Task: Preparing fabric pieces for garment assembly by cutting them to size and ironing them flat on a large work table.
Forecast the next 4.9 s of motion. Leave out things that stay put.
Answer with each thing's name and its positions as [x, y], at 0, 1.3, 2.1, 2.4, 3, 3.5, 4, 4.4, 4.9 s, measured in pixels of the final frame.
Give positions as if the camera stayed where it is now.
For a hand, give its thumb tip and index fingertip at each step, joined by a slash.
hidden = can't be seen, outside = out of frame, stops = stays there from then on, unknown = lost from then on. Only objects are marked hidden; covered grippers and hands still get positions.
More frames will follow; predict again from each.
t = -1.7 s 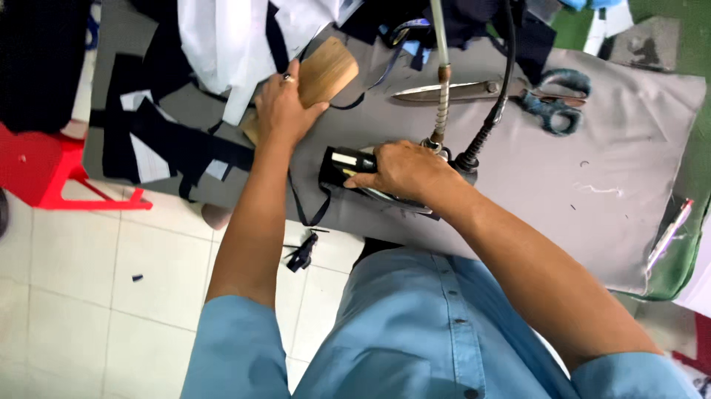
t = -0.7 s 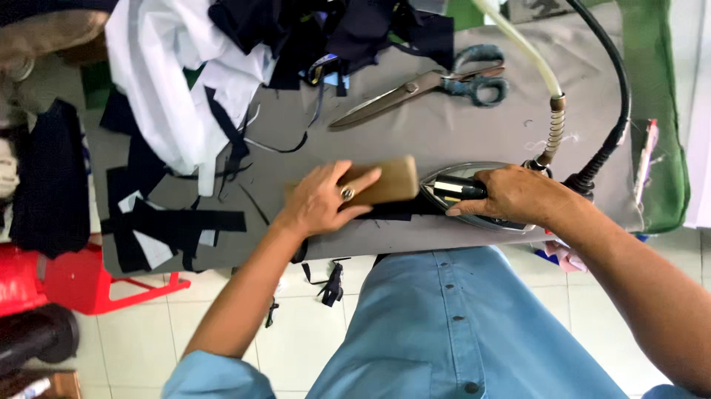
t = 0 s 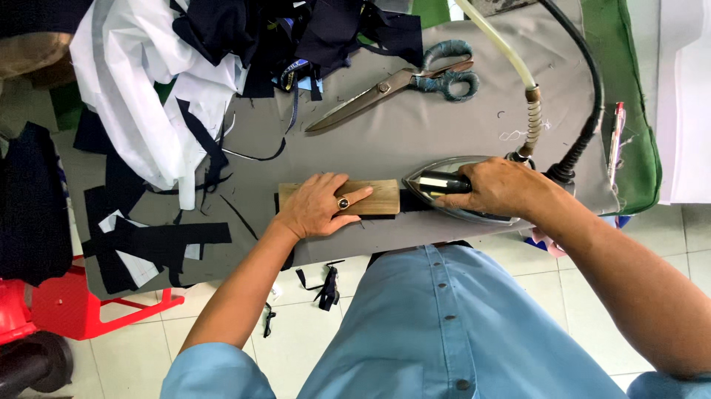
steam iron with black handle: [472, 191] [532, 47] [542, 50] stops
wooden pressing block: [339, 199] [448, 194] [438, 172] [431, 183] [404, 202] [353, 133] [351, 117] stops
large teal-handled scissors: [397, 83] [397, 83] [397, 83] [397, 83] [397, 83] [397, 83] [397, 83] [524, 154] [554, 193]
tapered navy fabric strip: [405, 201] [405, 201] [405, 201] [405, 201] [405, 201] [405, 201] [405, 201] [405, 201] [366, 265]
left hand: [358, 218]/[372, 190] [471, 213]/[493, 176] [339, 208]/[316, 182] [333, 208]/[312, 182] [279, 212]/[259, 195] [278, 197]/[272, 183] [316, 229]/[315, 220] [429, 235]/[427, 230] [461, 213]/[463, 213]
right hand: [438, 201]/[464, 191] outside/[547, 13] [431, 203]/[415, 178] [412, 212]/[399, 196] [379, 225]/[366, 209] [337, 153]/[323, 135] [446, 123]/[421, 86] [558, 202]/[550, 181] [629, 216]/[604, 204]

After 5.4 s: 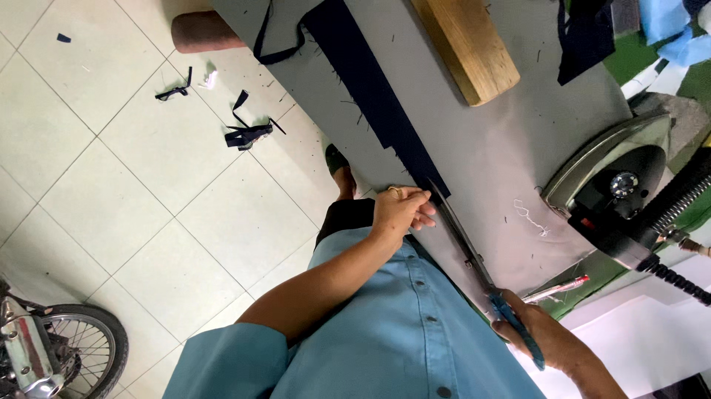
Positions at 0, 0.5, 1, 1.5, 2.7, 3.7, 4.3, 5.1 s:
large teal-handled scissors: [475, 264] [477, 257] [474, 250] [463, 226] [430, 176] [304, 130] [308, 209] [417, 229]
tapered navy fabric strip: [381, 102] [381, 100] [376, 102] [372, 97] [368, 89] [378, 81] [405, 121] [409, 121]
left hand: [428, 193]/[431, 196] [428, 194]/[431, 195] [429, 195]/[429, 199] [428, 197]/[425, 196] [412, 196]/[410, 200] [322, 65]/[346, 26] [367, 7]/outside [371, 75]/[389, 54]
right hand: [493, 323]/[491, 299] [492, 314]/[489, 297] [491, 311]/[485, 282] [477, 283]/[467, 267] [442, 219]/[436, 218] [240, 152]/[263, 144] [256, 229]/[268, 219] [367, 240]/[367, 250]

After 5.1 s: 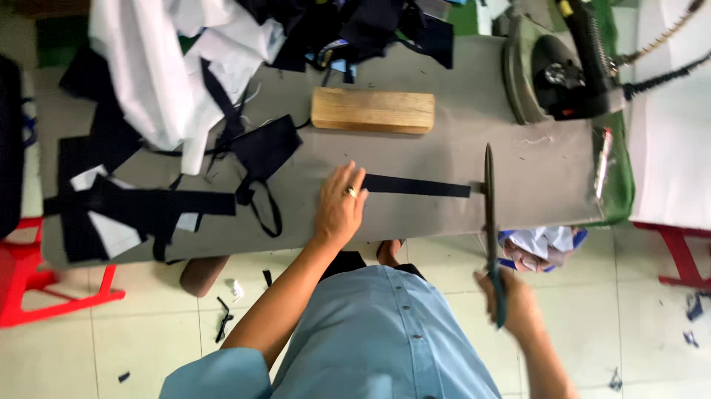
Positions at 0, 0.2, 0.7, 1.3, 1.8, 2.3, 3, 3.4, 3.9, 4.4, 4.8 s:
wooden pressing block: [372, 111] [372, 111] [372, 111] [372, 111] [372, 111] [372, 111] [398, 104] [405, 99] [405, 99] [405, 99] [403, 105]
large teal-handled scissors: [491, 233] [491, 167] [493, 125] stops
tapered navy fabric strip: [411, 186] [409, 187] [410, 201] [313, 212] [157, 209] [178, 210] stops
short navy fabric offcut: [267, 147] [267, 147] [267, 147] [267, 147] [267, 147] [267, 147] [279, 118] [258, 33] [276, 85] stops
long L-shaped navy fabric piece: hidden hidden hidden hidden hidden hidden hidden outside [378, 9] [359, 96] [358, 147]
left hand: [365, 191]/[361, 170] [359, 184]/[351, 167] [384, 215]/[388, 190] [256, 273]/[257, 253] [61, 231]/[25, 202] [278, 196]/[254, 168] [260, 109]/[266, 100] [256, 54]/[265, 32] [342, 167]/[345, 157] [288, 146]/[313, 154] [343, 189]/[330, 191]
right hand: [477, 275]/[483, 281] [484, 216]/[512, 204] [405, 219]/[413, 198] [299, 200]/[299, 195] [187, 252]/[186, 234] [417, 131]/[423, 116] [399, 138]/[425, 104] [370, 0]/[391, 2] [380, 28]/[393, 11] [356, 193]/[356, 174] [404, 151]/[415, 113]

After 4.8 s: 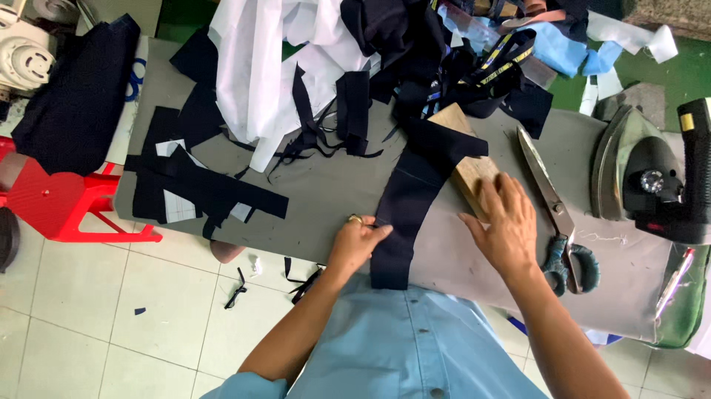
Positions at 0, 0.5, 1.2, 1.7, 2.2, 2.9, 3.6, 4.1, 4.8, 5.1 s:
wooden pressing block: [472, 168] [477, 163] [474, 132] [488, 139] [488, 139] [488, 139] [488, 139] [488, 139] [487, 121] [482, 118]
large teal-handled scissors: [558, 213] [558, 213] [558, 213] [558, 213] [558, 213] [565, 213] [567, 200] [519, 86] [550, 109] [550, 109]
long L-shaped navy fabric piece: [413, 188] [398, 195] [409, 227] [429, 237] [435, 209] [408, 253] [414, 246] [418, 244] [431, 247] [437, 252]
left hand: [387, 226]/[373, 222] [342, 226]/[344, 215] [400, 208]/[405, 205] [395, 141]/[394, 152] [233, 137]/[250, 110] [253, 183]/[245, 178] [383, 236]/[385, 236] [468, 291]/[468, 274] [479, 309]/[486, 277] [484, 315]/[497, 282]
right hand: [460, 213]/[482, 181] [446, 163]/[451, 159] [477, 176]/[489, 145] [471, 244]/[482, 242] [545, 272]/[536, 261] [555, 260]/[564, 250] [552, 210]/[577, 205] [509, 98]/[519, 80] [517, 154]/[532, 134] [549, 211]/[551, 205]

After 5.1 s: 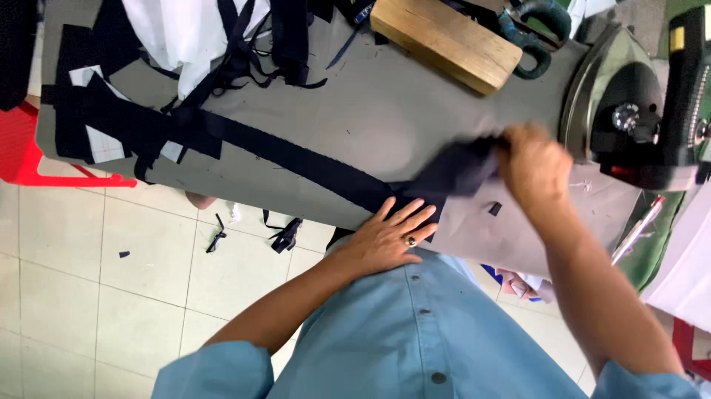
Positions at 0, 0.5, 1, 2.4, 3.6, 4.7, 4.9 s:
steam iron with black handle: [631, 113] [631, 113] [631, 113] [621, 165] [389, 187] [359, 183] [420, 195]
long L-shaped navy fabric piece: [372, 194] [366, 169] [463, 208] stops
left hand: [423, 261]/[440, 227] [408, 222]/[417, 192] [344, 205]/[337, 160] [463, 142]/[459, 135] [253, 152]/[229, 158] [273, 174]/[265, 169] [323, 142]/[316, 134]
right hand: [505, 150]/[508, 142] [452, 181]/[465, 155] [527, 283]/[575, 286] [622, 153]/[642, 186] [340, 199]/[377, 188] [307, 195]/[341, 178] [365, 208]/[398, 191]

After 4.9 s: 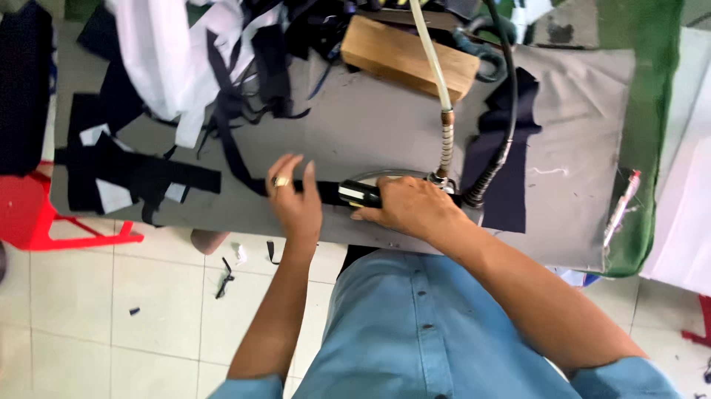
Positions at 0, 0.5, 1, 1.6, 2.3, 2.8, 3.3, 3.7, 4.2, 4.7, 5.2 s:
steam iron with black handle: [405, 199] [500, 196] [513, 174] [477, 218] [526, 223] [615, 94] [593, 68] [601, 73] stops
wooden pressing block: [410, 61] [409, 60] [401, 194] [317, 183] [395, 202] [502, 213] [387, 148] [359, 101] stops
large teal-handled scissors: [450, 27] [450, 27] [450, 27] [450, 27] [450, 27] [450, 27] [450, 27] [450, 27] [435, 46] [364, 251] [274, 277]
long L-shaped navy fabric piece: [489, 208] [489, 208] [489, 208] [489, 208] [489, 208] [489, 208] [489, 208] [489, 208] [489, 208] [334, 213] [333, 224]
left hand: [312, 164]/[304, 158] [412, 88]/[435, 37] [412, 219]/[428, 183] [338, 199]/[335, 165] [413, 225]/[422, 190] [511, 238]/[542, 210] [409, 166]/[417, 126] [366, 126]/[369, 95] [261, 220]/[266, 211] [278, 202]/[275, 192] [270, 199]/[265, 200]
right hand: [356, 217]/[386, 199] [468, 181]/[502, 178] [493, 151]/[530, 154] [450, 242]/[471, 219] [523, 201]/[550, 209] [656, 29]/[658, 64] outside/[618, 47] [502, 70]/[487, 32] [476, 87]/[466, 33] [377, 296]/[379, 284] [274, 325]/[283, 310]

